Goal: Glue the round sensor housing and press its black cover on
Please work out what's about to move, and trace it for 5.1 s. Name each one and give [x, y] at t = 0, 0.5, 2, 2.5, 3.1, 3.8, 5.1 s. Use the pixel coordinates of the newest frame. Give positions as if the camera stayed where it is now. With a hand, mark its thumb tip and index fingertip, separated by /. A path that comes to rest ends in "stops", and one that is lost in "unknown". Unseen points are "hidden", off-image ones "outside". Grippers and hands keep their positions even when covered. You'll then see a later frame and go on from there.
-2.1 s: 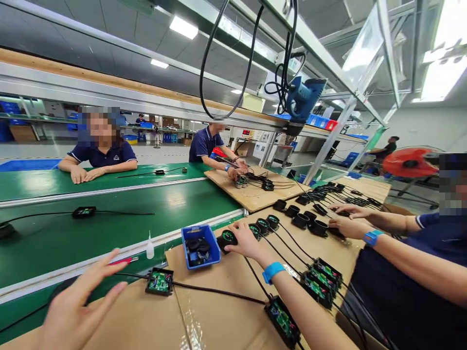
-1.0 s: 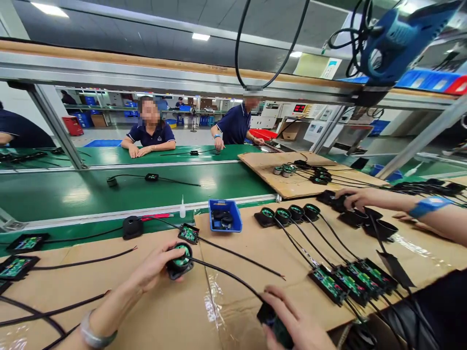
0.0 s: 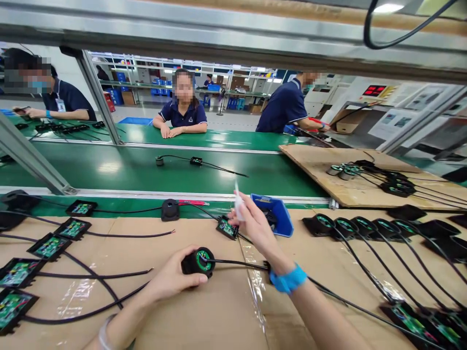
round black sensor housing with cable and circuit box: [199, 263] [204, 280] [205, 287] stops
small white glue bottle: [239, 206] [267, 282] [248, 288] [250, 288] [248, 289] [246, 293] [249, 300]
left hand: [209, 278]/[204, 249] [210, 307]/[216, 272] [208, 305]/[218, 275] [208, 302]/[218, 274] stops
right hand: [237, 202]/[233, 195] [272, 284]/[264, 273] [241, 288]/[241, 288] [245, 287]/[244, 289] [242, 290]/[241, 288] [241, 293]/[239, 289] [245, 297]/[241, 297]

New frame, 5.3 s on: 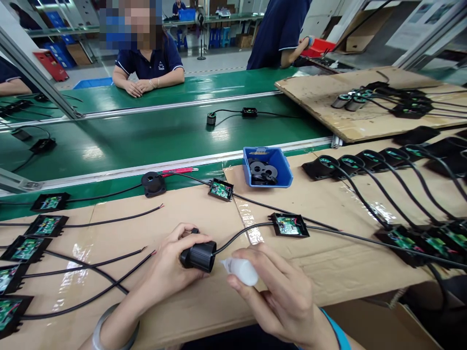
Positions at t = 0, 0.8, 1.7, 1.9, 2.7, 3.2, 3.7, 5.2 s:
round black sensor housing with cable and circuit box: [199, 256] [209, 262] [210, 263] [210, 263] [210, 264] [211, 264] [199, 240] [198, 252]
small white glue bottle: [242, 270] [250, 273] [241, 273] [242, 267] [244, 269] [252, 274] [258, 178] [208, 163]
left hand: [201, 268]/[213, 242] [223, 287]/[211, 253] [223, 290]/[210, 257] [222, 291]/[211, 258] [224, 293]/[212, 258] [224, 291]/[212, 257] [215, 250]/[204, 229] [198, 242]/[212, 211]
right hand: [235, 273]/[232, 270] [246, 273]/[241, 260] [237, 276]/[233, 264] [237, 268]/[233, 259] [240, 270]/[234, 260] [247, 274]/[242, 264] [246, 179]/[253, 171] [225, 227]/[208, 222]

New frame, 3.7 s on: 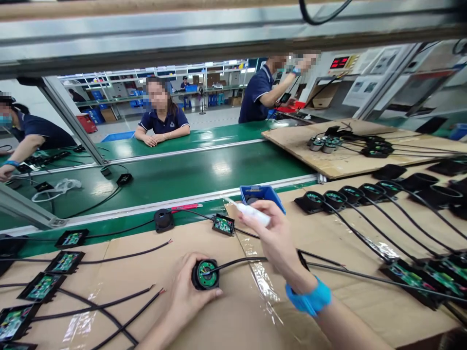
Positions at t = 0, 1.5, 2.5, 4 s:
small white glue bottle: [252, 214] [212, 199] stops
black round cover: hidden [213, 260] [203, 268] [208, 264]
left hand: [222, 287]/[211, 264] [206, 268]/[216, 242] [198, 279]/[208, 266] [194, 287]/[212, 275]
right hand: [242, 215]/[248, 208] [227, 256]/[213, 251] [220, 267]/[222, 268] [231, 263]/[222, 267]

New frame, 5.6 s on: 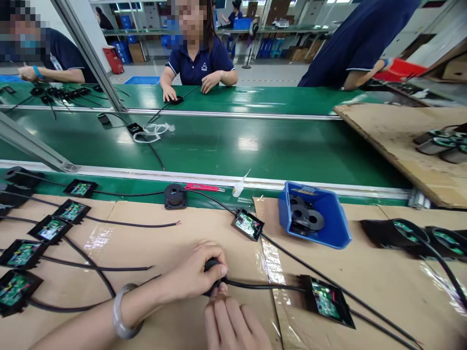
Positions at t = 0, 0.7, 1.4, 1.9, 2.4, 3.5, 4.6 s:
round black sensor housing with cable and circuit box: [214, 277] [211, 285] [220, 323] [221, 335] [250, 339] outside [265, 345]
black round cover: [212, 270] [210, 277] [221, 317] [221, 333] [251, 347] outside [264, 346]
left hand: [223, 268]/[220, 275] [224, 266]/[217, 277] [224, 302]/[228, 305] [241, 329]/[229, 321] [262, 344]/[247, 274] outside/[284, 336] outside/[274, 321]
right hand: [222, 304]/[213, 305] [221, 321]/[210, 295] [226, 317]/[220, 273] [230, 334]/[224, 286] [264, 342]/[254, 297] outside/[277, 326] outside/[268, 326]

